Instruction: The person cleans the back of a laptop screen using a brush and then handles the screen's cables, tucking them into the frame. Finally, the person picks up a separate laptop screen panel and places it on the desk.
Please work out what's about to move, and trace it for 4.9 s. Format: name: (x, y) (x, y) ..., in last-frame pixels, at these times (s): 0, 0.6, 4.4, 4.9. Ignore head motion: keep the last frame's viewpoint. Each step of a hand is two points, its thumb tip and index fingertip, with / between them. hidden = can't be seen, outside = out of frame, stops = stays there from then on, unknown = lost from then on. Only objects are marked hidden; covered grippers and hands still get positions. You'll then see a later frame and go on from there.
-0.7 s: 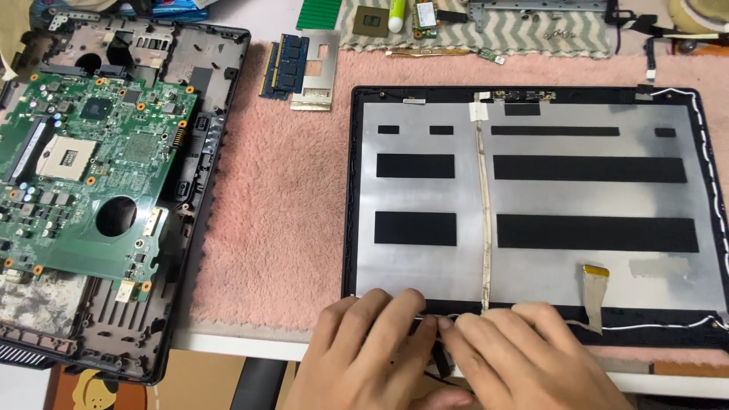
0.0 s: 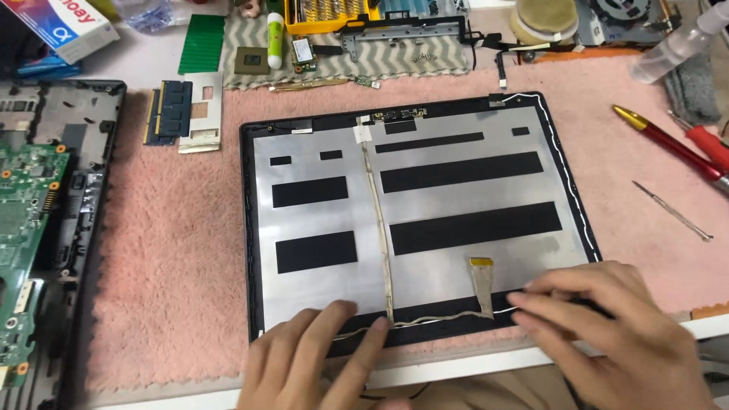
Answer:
display cable with yellow connector: (450, 317) (406, 321) hidden hidden
left hand: (410, 401)/(382, 320) (431, 381)/(401, 316) unknown
right hand: (519, 321)/(513, 298) (447, 328)/(426, 316) outside outside

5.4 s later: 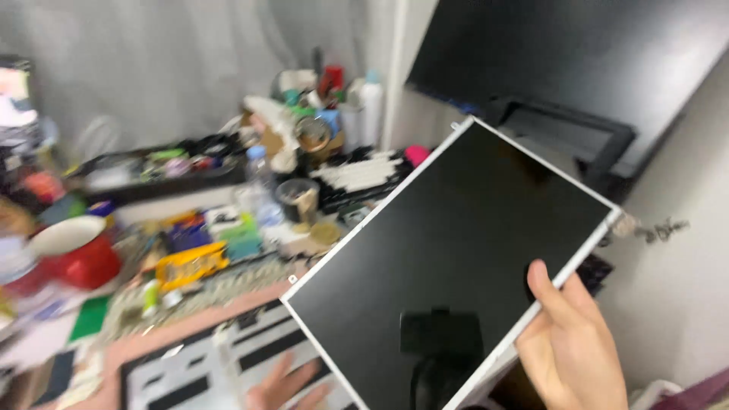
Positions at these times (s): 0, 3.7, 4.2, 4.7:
small clear spray bottle: hidden (401, 231) (368, 237) (368, 237)
right hand: (537, 265)/(524, 231) (398, 210)/(399, 213) (372, 213)/(385, 198) (304, 241)/(314, 217)

